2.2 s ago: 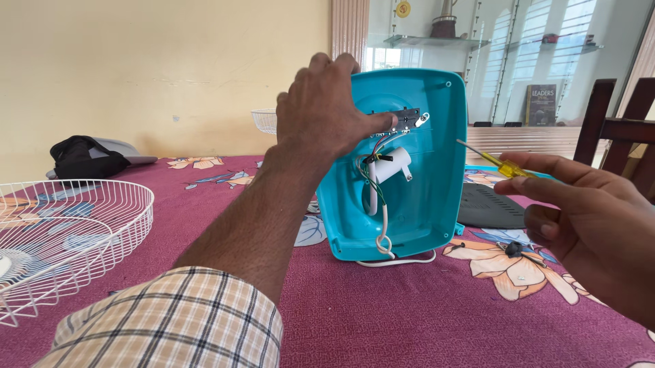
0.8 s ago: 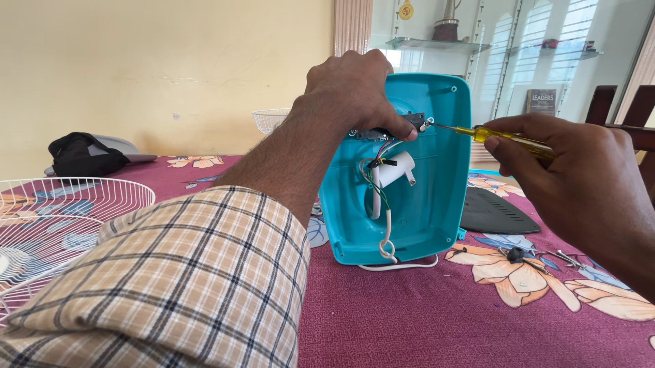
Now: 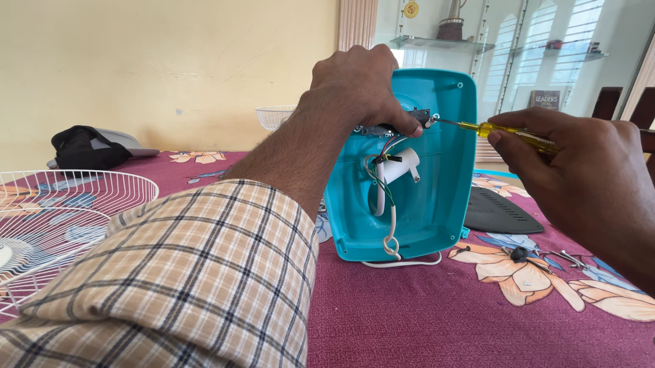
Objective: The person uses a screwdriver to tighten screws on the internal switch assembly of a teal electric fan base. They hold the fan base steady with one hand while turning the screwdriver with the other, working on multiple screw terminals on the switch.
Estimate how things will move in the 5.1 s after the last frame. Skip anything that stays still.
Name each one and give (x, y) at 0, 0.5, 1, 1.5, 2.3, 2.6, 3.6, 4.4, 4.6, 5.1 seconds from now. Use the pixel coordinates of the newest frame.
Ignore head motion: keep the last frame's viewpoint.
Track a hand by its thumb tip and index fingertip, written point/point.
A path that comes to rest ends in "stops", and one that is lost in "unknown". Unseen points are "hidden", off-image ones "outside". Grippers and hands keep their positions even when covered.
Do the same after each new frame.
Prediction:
yellow screwdriver: (493, 130) (481, 128) (477, 131) (471, 143) (467, 147) (473, 143) (430, 139) (412, 137) (414, 137) (423, 124)
left hand: (420, 136)/(377, 78) (417, 140)/(380, 76) (418, 141)/(383, 79) (421, 138)/(385, 75) (419, 140)/(382, 81) (413, 126)/(383, 63) (382, 130)/(360, 115) stops
right hand: (495, 141)/(501, 125) (482, 135)/(488, 134) (493, 139)/(496, 147) (478, 134)/(461, 160) (489, 138)/(455, 147) (493, 137)/(464, 155) (435, 149)/(440, 140) (408, 140)/(413, 134) (412, 144)/(416, 136) (414, 126)/(416, 119)

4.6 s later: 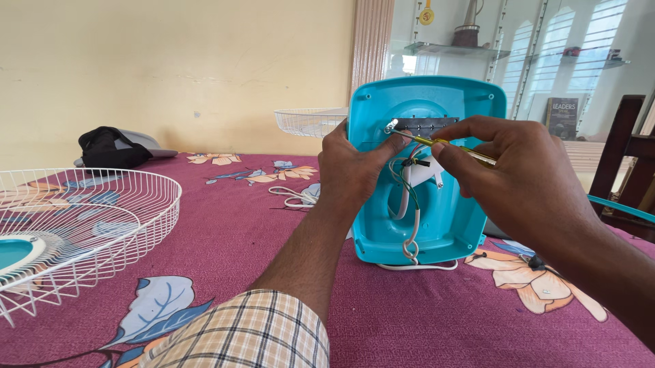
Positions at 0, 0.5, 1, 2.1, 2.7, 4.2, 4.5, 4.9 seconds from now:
yellow screwdriver: (442, 145) (452, 133) (452, 140) (441, 140) (444, 157) (445, 145) (432, 156) (429, 155)
right hand: (441, 152)/(443, 144) (444, 134)/(445, 128) (431, 149)/(445, 142) (432, 148)/(445, 147) (454, 143)/(449, 157) (447, 148)/(438, 140) (444, 148)/(435, 156) (462, 166)/(461, 155)

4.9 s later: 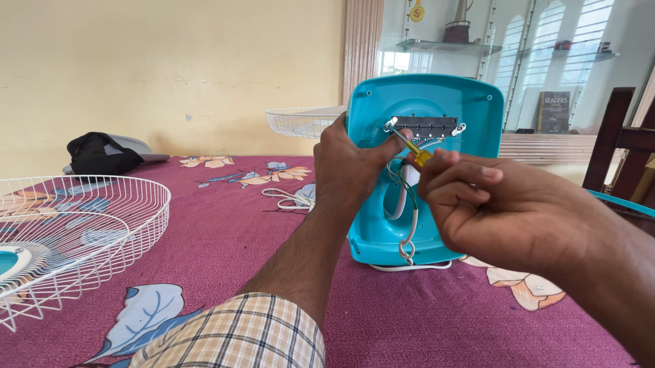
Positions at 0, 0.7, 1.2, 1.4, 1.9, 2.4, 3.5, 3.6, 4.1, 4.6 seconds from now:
yellow screwdriver: (422, 156) (468, 133) (448, 137) (446, 138) (445, 132) (428, 144) (491, 125) (495, 110) (446, 142) (443, 139)
left hand: (409, 136)/(383, 124) (409, 138)/(382, 121) (408, 138)/(380, 125) (409, 138)/(380, 126) (409, 138)/(378, 125) (406, 139)/(378, 125) (405, 139)/(359, 117) (407, 138)/(355, 111) (406, 139)/(370, 122) (406, 139)/(372, 123)
right hand: (455, 167)/(453, 156) (481, 147)/(478, 128) (451, 152)/(450, 127) (450, 152)/(446, 128) (446, 143)/(444, 123) (438, 140)/(436, 154) (503, 134)/(499, 124) (499, 126)/(497, 105) (447, 159)/(442, 131) (444, 157)/(439, 130)

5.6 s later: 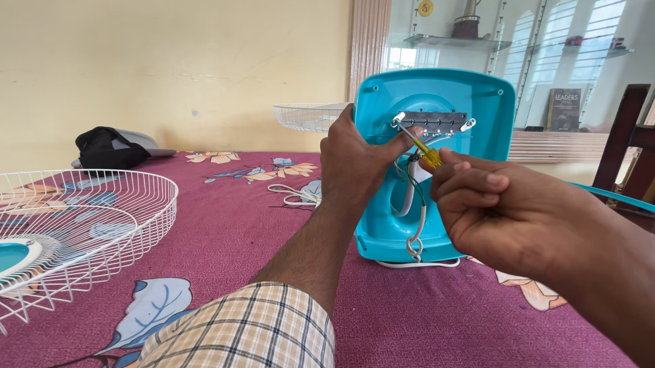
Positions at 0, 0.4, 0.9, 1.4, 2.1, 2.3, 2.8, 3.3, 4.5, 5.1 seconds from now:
yellow screwdriver: (430, 155) (465, 139) (464, 126) (454, 130) (430, 147) (437, 152) (478, 121) (458, 131) (446, 136) (439, 153)
right hand: (460, 165)/(447, 160) (484, 138)/(477, 144) (462, 142)/(462, 121) (454, 148)/(451, 127) (443, 143)/(428, 167) (454, 146)/(426, 165) (495, 125)/(482, 135) (466, 151)/(459, 123) (452, 140)/(454, 144) (471, 158)/(444, 165)

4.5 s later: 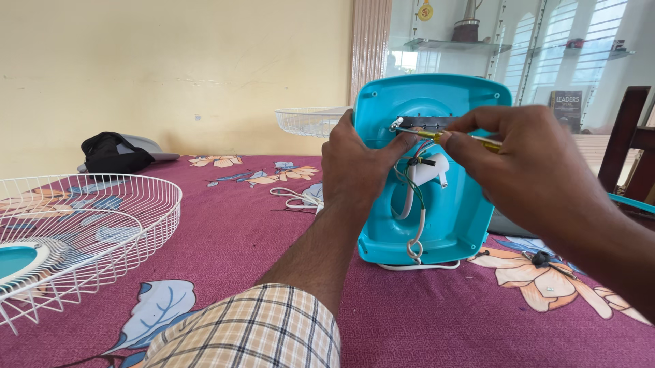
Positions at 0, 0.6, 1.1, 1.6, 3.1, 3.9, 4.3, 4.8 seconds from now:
yellow screwdriver: (446, 138) (439, 155) (456, 137) (452, 133) (465, 144) (450, 126) (450, 126) (439, 128)
right hand: (452, 142)/(454, 146) (472, 159)/(444, 166) (456, 153)/(446, 124) (455, 143)/(442, 121) (480, 138)/(475, 150) (455, 140)/(450, 120) (455, 138)/(449, 119) (439, 141)/(438, 124)

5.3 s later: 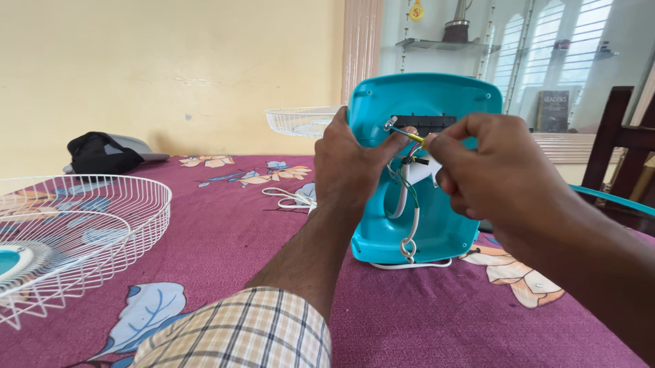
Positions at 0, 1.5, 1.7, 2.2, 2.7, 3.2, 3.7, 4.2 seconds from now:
yellow screwdriver: (425, 142) (452, 131) (448, 134) (430, 138) (429, 153) (458, 131) (450, 129) (449, 130)
right hand: (435, 141)/(436, 157) (452, 148)/(447, 123) (444, 152)/(442, 128) (441, 142)/(450, 154) (457, 152)/(445, 156) (463, 143)/(458, 134) (454, 144)/(447, 122) (452, 141)/(445, 120)

